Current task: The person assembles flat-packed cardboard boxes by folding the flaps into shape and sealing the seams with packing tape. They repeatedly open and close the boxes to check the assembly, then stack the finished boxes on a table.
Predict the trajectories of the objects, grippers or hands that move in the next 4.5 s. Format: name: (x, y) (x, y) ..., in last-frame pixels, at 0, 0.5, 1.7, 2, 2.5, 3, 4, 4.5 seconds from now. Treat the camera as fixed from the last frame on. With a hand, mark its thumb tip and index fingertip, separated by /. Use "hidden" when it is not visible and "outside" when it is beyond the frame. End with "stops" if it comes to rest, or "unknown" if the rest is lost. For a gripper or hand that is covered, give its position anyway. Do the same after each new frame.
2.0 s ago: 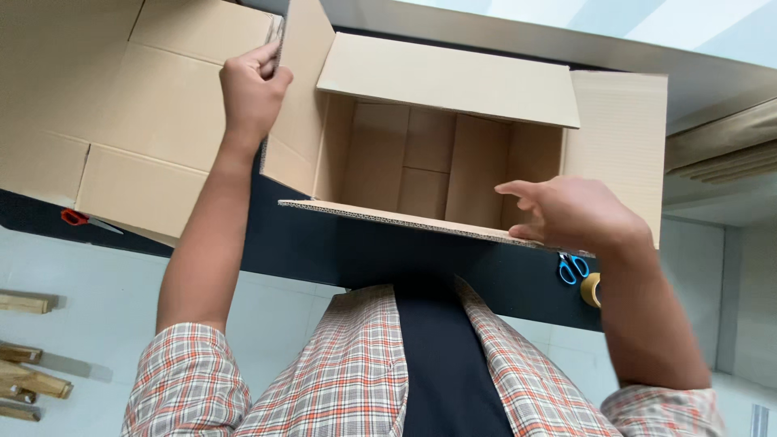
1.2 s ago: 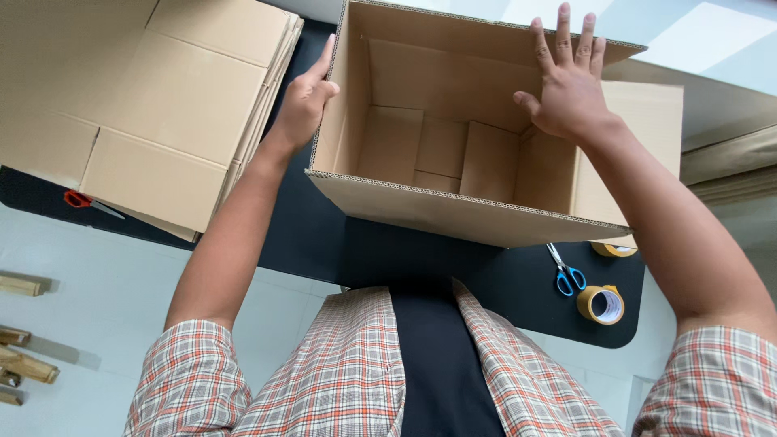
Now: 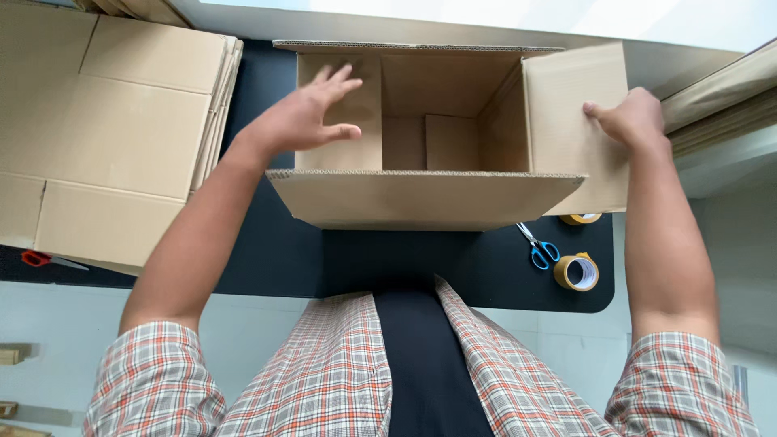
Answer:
brown cardboard box: (419, 134) (386, 115) (408, 118) (414, 113) (412, 108) (417, 106) (409, 127) (405, 127)
roll of tan packing tape: (577, 272) (577, 272) (577, 272) (577, 272) (577, 272) (577, 272) (577, 272) (633, 219)
left hand: (356, 128)/(356, 73) (347, 54)/outside (381, 191)/(387, 147) (364, 140)/(371, 91) (392, 183)/(381, 125) (389, 174)/(383, 118) (326, 102)/(296, 73) (309, 101)/(288, 73)
right hand: (581, 96)/(618, 96) (542, 107)/(543, 91) (511, 143)/(496, 126) (543, 106)/(531, 114) (473, 41)/(482, 37) (458, 107)/(474, 9) (594, 137)/(601, 127) (619, 232)/(615, 235)

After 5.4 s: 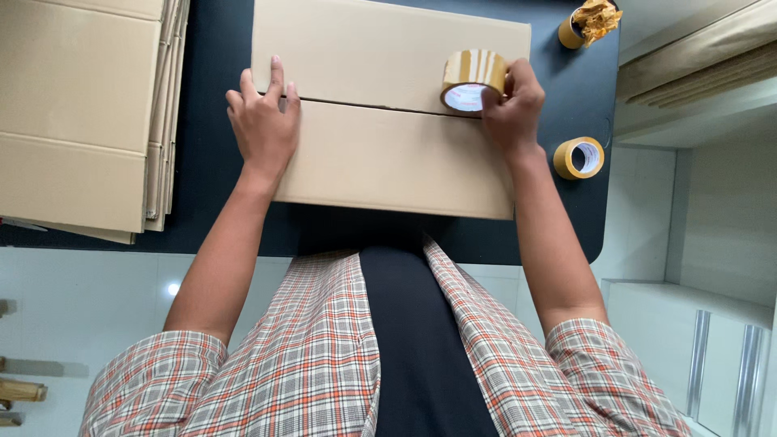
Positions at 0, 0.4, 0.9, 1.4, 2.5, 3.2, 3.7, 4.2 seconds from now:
brown cardboard box: (388, 109) (386, 112) (388, 129) (388, 129) (388, 129) (388, 129) (388, 129) (398, 131)
roll of tan packing tape: (474, 81) (419, 83) (379, 92) (376, 90) (359, 79) (354, 75) stops
left hand: (290, 90)/(277, 61) (291, 89)/(281, 64) (312, 79)/(330, 83) (340, 79)/(343, 87) (263, 65)/(264, 77) (324, 82)/(320, 96) (287, 85)/(293, 68) (341, 129)/(328, 40)
right hand: (496, 88)/(503, 88) (439, 93)/(436, 68) (391, 100)/(398, 87) (387, 101)/(381, 80) (364, 93)/(361, 64) (350, 86)/(348, 62) (339, 85)/(349, 61) (330, 84)/(350, 58)

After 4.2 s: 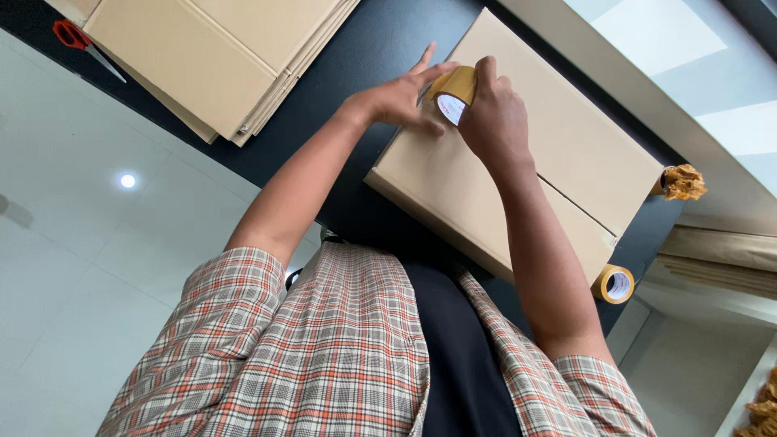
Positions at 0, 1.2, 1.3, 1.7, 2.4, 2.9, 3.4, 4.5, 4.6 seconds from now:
brown cardboard box: (510, 158) (510, 152) (508, 150) (508, 162) (520, 169) (518, 167) (498, 161) (424, 140) (423, 142)
roll of tan packing tape: (455, 95) (494, 135) (490, 133) (481, 145) (502, 154) (528, 173) (541, 182) (505, 165) (500, 165)
left hand: (445, 137)/(463, 62) (467, 54)/(464, 35) (458, 42)/(461, 15) (444, 43)/(445, 33) (463, 95)/(479, 64) (467, 96)/(477, 64) (471, 106)/(479, 76) (427, 104)/(430, 71) (442, 113)/(446, 81)
right hand: (451, 97)/(480, 84) (503, 156)/(524, 118) (500, 154)/(525, 117) (503, 159)/(512, 132) (507, 174)/(530, 138) (541, 194)/(553, 151) (555, 193)/(551, 150) (509, 181)/(525, 169) (504, 178)/(522, 170)

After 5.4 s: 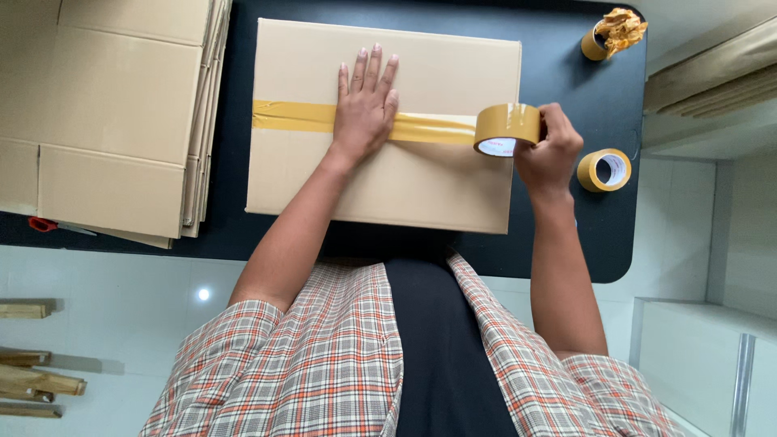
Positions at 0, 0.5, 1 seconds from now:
roll of tan packing tape: (506, 129) (502, 123) (534, 118)
left hand: (394, 93)/(395, 58) (432, 82)/(427, 46) (428, 82)/(419, 50)
right hand: (531, 125)/(534, 128) (525, 125)/(527, 108) (561, 114)/(557, 88)

